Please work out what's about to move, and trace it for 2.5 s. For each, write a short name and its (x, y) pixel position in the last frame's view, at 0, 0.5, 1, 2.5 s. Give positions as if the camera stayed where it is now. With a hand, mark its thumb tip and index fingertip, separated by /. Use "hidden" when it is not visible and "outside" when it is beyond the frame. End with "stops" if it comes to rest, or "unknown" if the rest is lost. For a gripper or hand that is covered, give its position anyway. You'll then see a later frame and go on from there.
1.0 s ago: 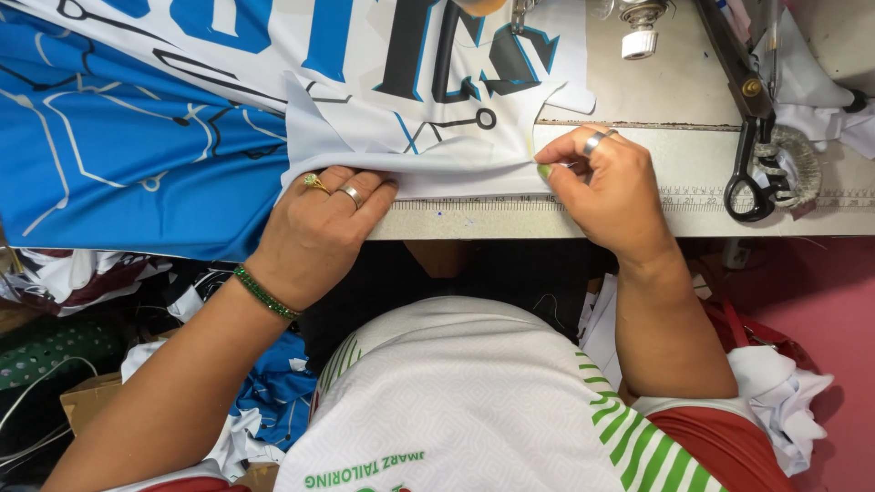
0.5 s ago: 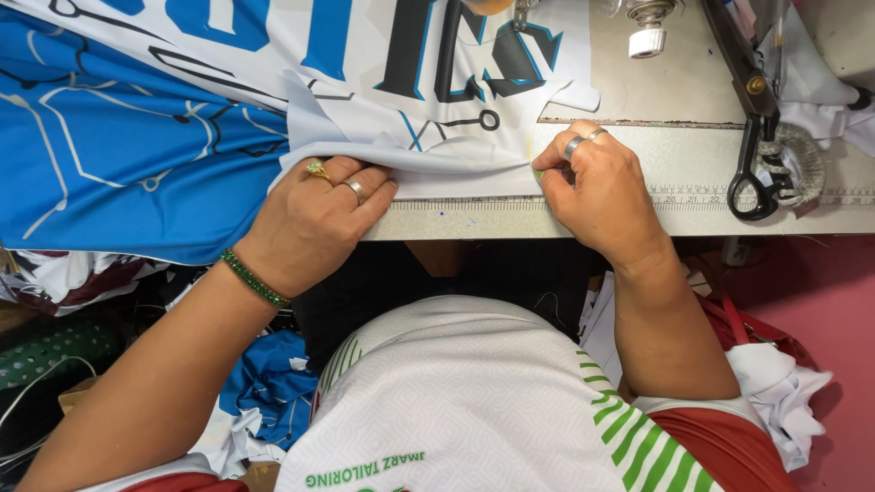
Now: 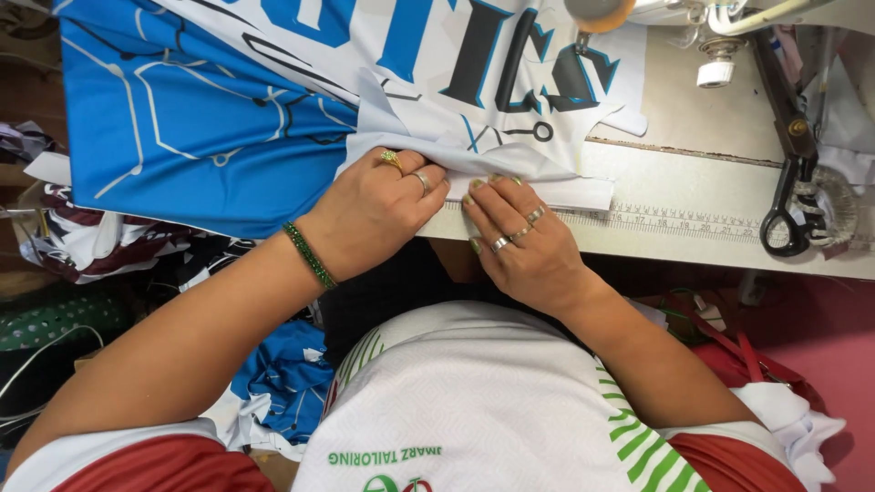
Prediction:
blue and white printed jersey: (349, 93) (351, 101) (351, 113) (372, 108)
left hand: (441, 193)/(443, 189) (464, 224)/(460, 197) (464, 198)/(464, 172) (476, 218)/(481, 144)
right hand: (473, 230)/(463, 200) (473, 231)/(461, 197) (490, 219)/(484, 186) (616, 181)/(617, 180)

